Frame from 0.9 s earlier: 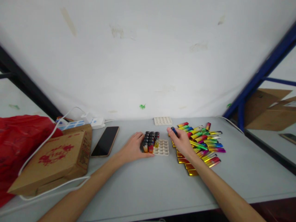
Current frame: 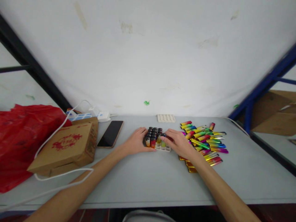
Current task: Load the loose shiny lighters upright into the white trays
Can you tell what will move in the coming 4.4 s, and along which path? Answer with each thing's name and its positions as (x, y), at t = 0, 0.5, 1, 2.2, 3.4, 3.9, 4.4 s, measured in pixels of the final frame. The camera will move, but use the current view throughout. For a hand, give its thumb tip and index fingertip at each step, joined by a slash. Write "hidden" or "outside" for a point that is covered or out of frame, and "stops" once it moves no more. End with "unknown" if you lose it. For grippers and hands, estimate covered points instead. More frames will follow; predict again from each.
white lighter tray: (158, 144) (158, 144) (158, 144) (158, 144) hidden (156, 137) (157, 140)
blue and gold lighter: (160, 139) (159, 141) (158, 141) (158, 141) hidden (157, 131) (158, 137)
magenta and gold lighter: hidden (178, 133) (184, 129) (177, 123) (177, 133) (178, 131) (175, 129)
right hand: (160, 137)/(167, 144) (156, 142)/(161, 144) (182, 123)/(183, 128) (178, 125)/(178, 124) (168, 128)/(175, 139) (170, 128)/(176, 138) (169, 126)/(171, 133)

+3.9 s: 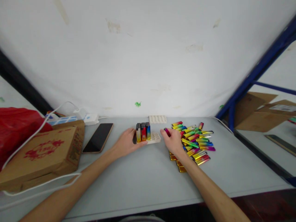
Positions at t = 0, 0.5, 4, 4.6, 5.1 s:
blue and gold lighter: (148, 133) (149, 139) (148, 136) stops
magenta and gold lighter: (168, 133) (166, 131) (148, 142) stops
left hand: (146, 142)/(142, 136) (146, 147)/(142, 136) (156, 190)/(146, 196) (134, 124)/(131, 126) (133, 127)/(125, 136)
right hand: (161, 129)/(167, 139) (160, 127)/(162, 134) (174, 123)/(173, 127) (171, 128)/(172, 124) (171, 127)/(172, 124)

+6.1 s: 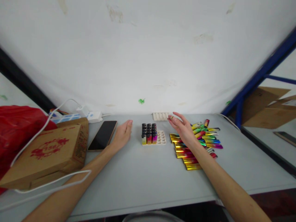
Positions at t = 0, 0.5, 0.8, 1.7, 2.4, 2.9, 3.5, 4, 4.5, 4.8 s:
red and gold lighter: (171, 118) (168, 124) (166, 127) (170, 130) (163, 131) (160, 129) stops
red and gold lighter: hidden hidden hidden hidden hidden (184, 131) (186, 129) (178, 124) (174, 127) (171, 130)
left hand: (133, 121)/(133, 130) (148, 143)/(143, 119) (152, 144)/(148, 120) (150, 146)/(148, 124) stops
right hand: (174, 118)/(173, 113) (168, 122)/(165, 119) (163, 126)/(164, 118) (164, 130)/(171, 137) (161, 127)/(163, 133) (159, 129)/(159, 131) (182, 126)/(183, 124) (177, 126)/(176, 123) unknown

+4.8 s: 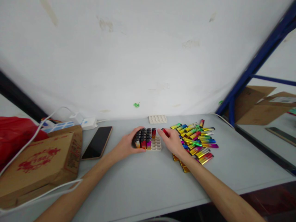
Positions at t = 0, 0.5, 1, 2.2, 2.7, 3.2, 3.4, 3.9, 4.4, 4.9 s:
red and gold lighter: (166, 133) (165, 133) (156, 137) (154, 135) stops
blue and gold lighter: (182, 128) (182, 128) (182, 128) (182, 128) (175, 129) (170, 127) (169, 122) (170, 129) (167, 129) (168, 134)
right hand: (158, 129)/(166, 138) (158, 130)/(163, 139) (155, 134)/(158, 139) (182, 129)/(184, 122) (177, 130)/(179, 128) (174, 124)/(172, 125) (175, 120)/(172, 120) (167, 124)/(166, 121) (161, 127)/(161, 130) (159, 131)/(167, 139)

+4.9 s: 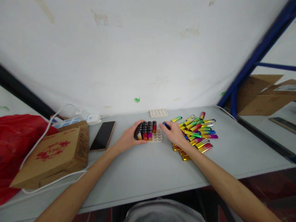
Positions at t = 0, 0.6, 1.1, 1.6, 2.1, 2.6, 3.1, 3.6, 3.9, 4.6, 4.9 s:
blue and gold lighter: (167, 126) (165, 127) (163, 125) (156, 130) (152, 132) stops
green and gold lighter: (177, 120) (177, 120) (177, 120) (177, 120) (177, 120) (177, 120) (176, 119) (169, 117) (165, 122) (166, 127) (165, 126)
right hand: (159, 124)/(167, 131) (158, 124)/(166, 132) (158, 123)/(163, 129) (158, 127)/(162, 134) (155, 133)/(156, 131) (175, 118)/(174, 117) (176, 120)/(175, 119) (168, 115)/(169, 118) (162, 118)/(161, 122) (163, 122)/(167, 132) (164, 117)/(164, 130)

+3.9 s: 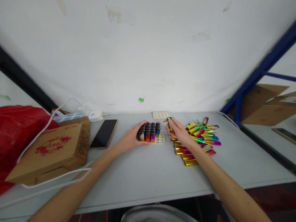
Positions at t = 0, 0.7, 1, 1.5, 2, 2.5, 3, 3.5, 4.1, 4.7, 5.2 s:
green and gold lighter: (170, 125) (170, 129) (169, 128) (165, 131) (159, 136) stops
blue and gold lighter: (174, 133) (174, 133) (174, 133) (174, 133) (174, 133) (174, 133) (175, 131) (173, 126) (168, 128) stops
right hand: (168, 120)/(165, 124) (167, 124)/(171, 134) (169, 119)/(168, 132) (163, 127)/(162, 129) (160, 136)/(158, 134) (172, 128)/(172, 130) (173, 131)/(171, 130) (169, 121)/(170, 127) (161, 126)/(166, 132) (161, 129)/(170, 137) (161, 128)/(165, 134)

